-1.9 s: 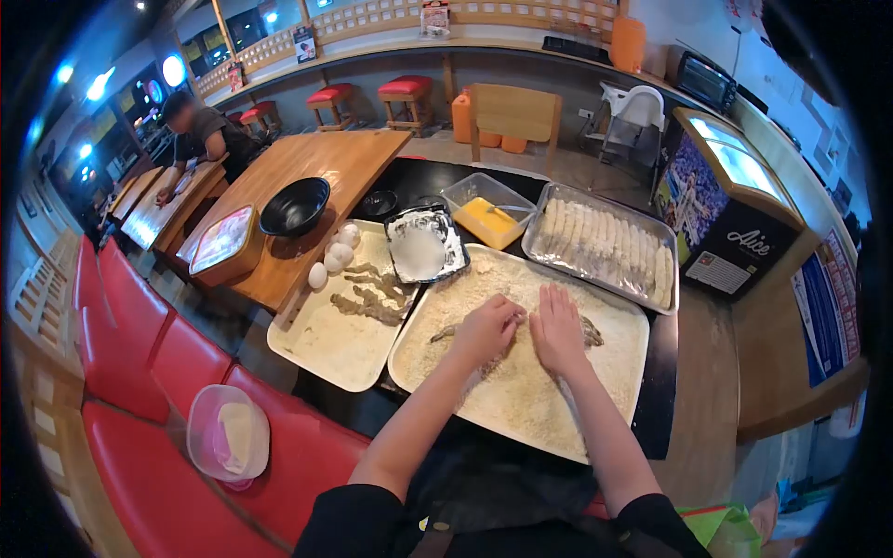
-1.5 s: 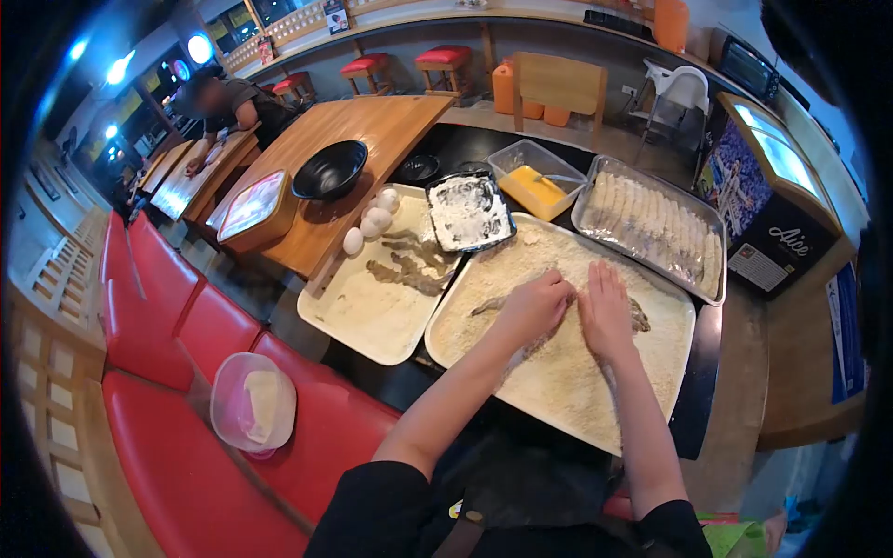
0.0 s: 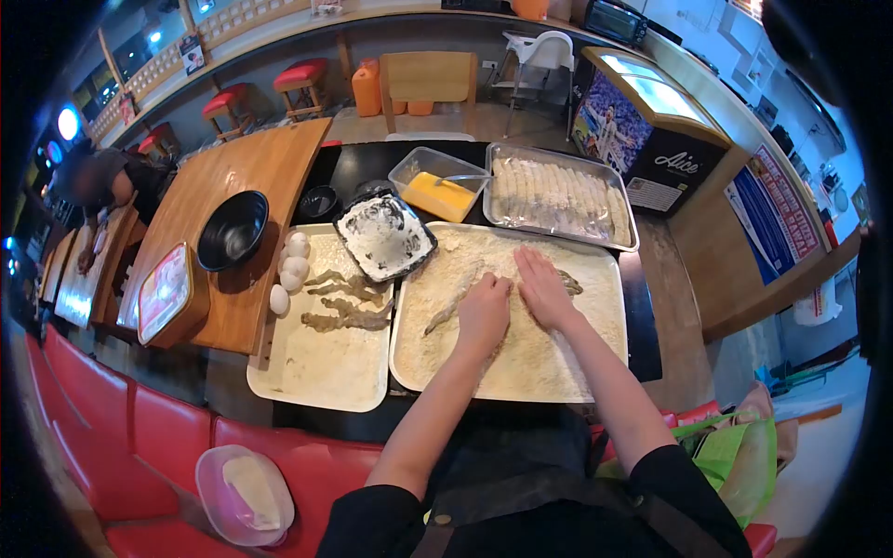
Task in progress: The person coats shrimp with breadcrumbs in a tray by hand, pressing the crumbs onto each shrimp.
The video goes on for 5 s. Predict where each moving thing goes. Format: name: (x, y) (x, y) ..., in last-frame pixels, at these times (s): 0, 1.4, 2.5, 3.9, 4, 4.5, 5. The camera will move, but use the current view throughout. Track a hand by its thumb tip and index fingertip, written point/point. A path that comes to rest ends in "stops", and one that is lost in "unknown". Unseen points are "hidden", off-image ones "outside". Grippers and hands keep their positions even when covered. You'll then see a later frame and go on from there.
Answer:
left hand: (505, 293)/(509, 286) (508, 300)/(510, 288) (557, 306)/(564, 297) (486, 314)/(481, 306) (508, 308)/(497, 306) (533, 313)/(525, 326) (497, 358)/(512, 339)
right hand: (520, 284)/(518, 251) (529, 276)/(527, 251) (592, 271)/(588, 249) (568, 305)/(563, 301) (562, 308)/(554, 304) (545, 342)/(535, 325) (522, 358)/(520, 345)

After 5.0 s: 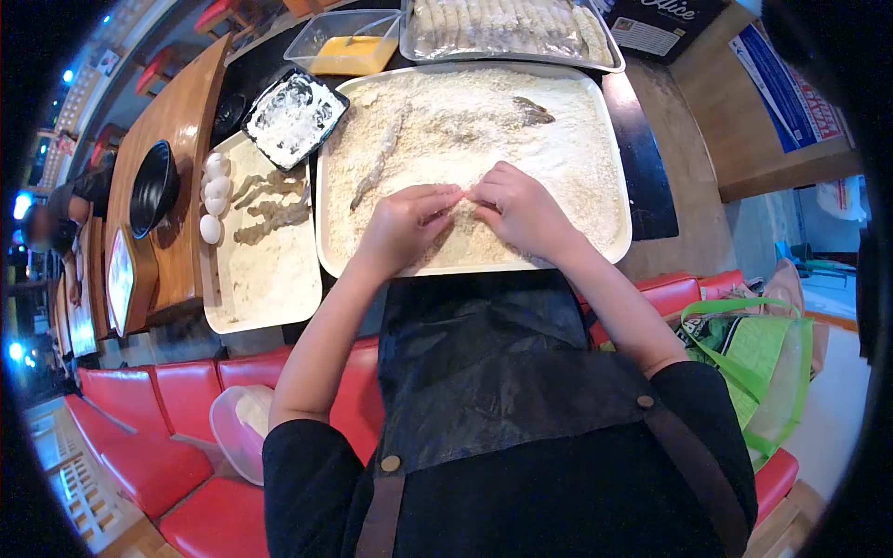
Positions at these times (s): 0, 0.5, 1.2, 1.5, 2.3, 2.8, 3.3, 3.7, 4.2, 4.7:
breadcrumb-coated shrimp: (462, 209) (434, 215) (465, 201) (458, 211) (461, 218) (462, 223) (443, 202) stops
left hand: (445, 220)/(459, 192) (421, 224)/(424, 212) (450, 215)/(457, 188) (433, 223)/(441, 205) (486, 155)/(489, 172) (448, 235)/(458, 208) (421, 224)/(425, 194) (415, 227)/(418, 209) (438, 216)/(441, 202) (496, 240)/(491, 202)
right hand: (478, 215)/(472, 199) (450, 217)/(449, 208) (494, 206)/(480, 187) (482, 217)/(472, 196) (515, 168)/(497, 158) (476, 230)/(473, 216) (469, 204)/(461, 186) (489, 207)/(480, 188) (459, 211)/(459, 200) (550, 132)/(545, 118)

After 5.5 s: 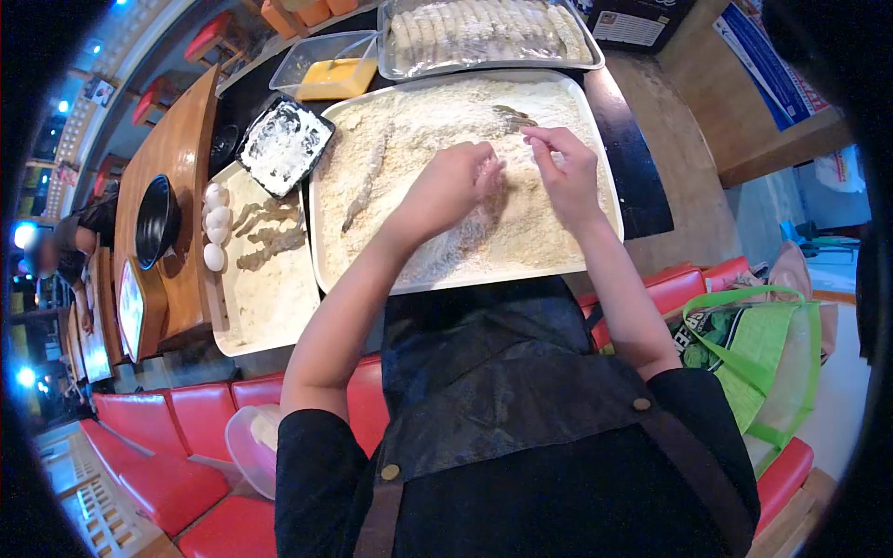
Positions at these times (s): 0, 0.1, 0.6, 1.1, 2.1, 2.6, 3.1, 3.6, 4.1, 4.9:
breadcrumb-coated shrimp: (444, 216) (446, 215) (454, 210) (444, 219) hidden hidden hidden hidden (393, 237) (378, 139)
left hand: (500, 171)/(490, 171) (480, 194)/(480, 176) (447, 216)/(447, 197) (428, 232)/(433, 212) (470, 221)/(493, 184) (443, 214)/(443, 172) (400, 168)/(389, 183) (447, 224)/(450, 178) (406, 249)/(384, 229) (371, 109)/(369, 103)
right hand: (533, 142)/(524, 130) (518, 155)/(512, 137) (465, 212)/(447, 191) (467, 221)/(455, 202) (500, 152)/(497, 146) (506, 148)/(497, 141) stops

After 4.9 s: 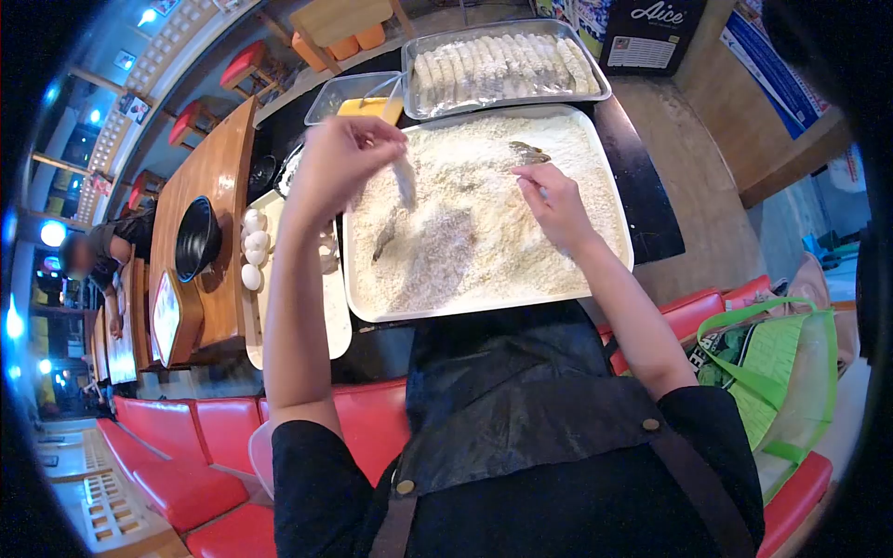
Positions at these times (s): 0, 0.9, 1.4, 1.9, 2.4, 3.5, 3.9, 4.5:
breadcrumb-coated shrimp: (403, 176) (376, 208) stops
breadcrumb-coated shrimp: hidden (505, 155) (505, 155) (505, 155) (526, 150) (519, 173) (480, 247) (480, 247)
left hand: (396, 150)/(394, 144) (540, 269)/(542, 216) (543, 175)/(537, 165) (505, 178)/(508, 164) (524, 174)/(523, 160) (495, 142)/(482, 131) (429, 255)/(430, 229) (484, 177)/(493, 179)
right hand: (523, 183)/(516, 171) (558, 159)/(549, 147) (562, 157)/(553, 147) (550, 163)/(542, 152) (556, 160)/(549, 148) (564, 155)/(560, 140) (553, 165)/(549, 152) (519, 175)/(515, 162)

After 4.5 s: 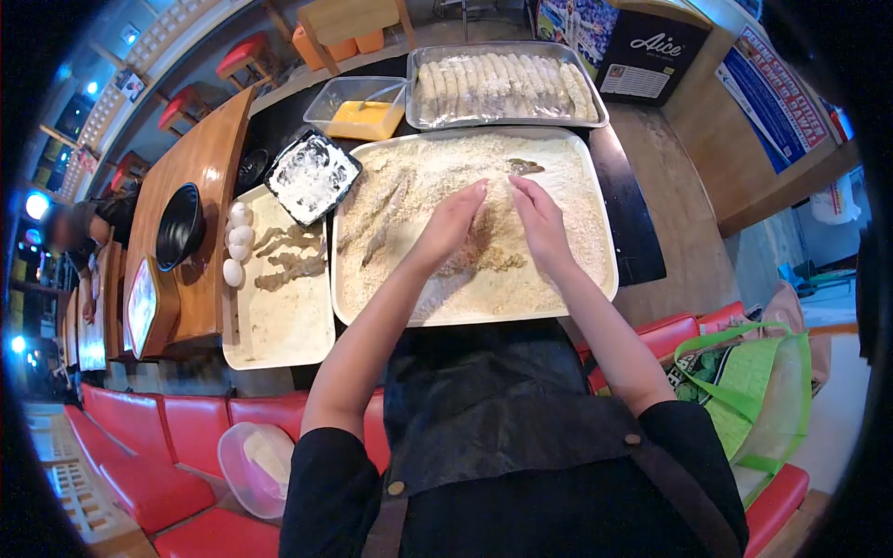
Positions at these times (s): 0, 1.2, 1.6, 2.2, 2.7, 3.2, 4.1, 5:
breadcrumb-coated shrimp: (483, 261) (469, 270) (478, 265) (468, 280) (473, 277) (472, 278) (477, 277) (467, 285)
left hand: (481, 193)/(488, 195) (461, 274)/(460, 252) (488, 266)/(470, 230) (498, 267)/(492, 261) (487, 274)/(474, 236) (492, 266)/(479, 223) (460, 275)/(452, 241) (457, 297)/(461, 264)
right hand: (515, 194)/(511, 180) (483, 265)/(475, 238) (508, 218)/(499, 206) (520, 215)/(512, 200) (495, 233)/(488, 225) (495, 230)/(488, 224) (497, 231)/(490, 224) (481, 298)/(468, 264)

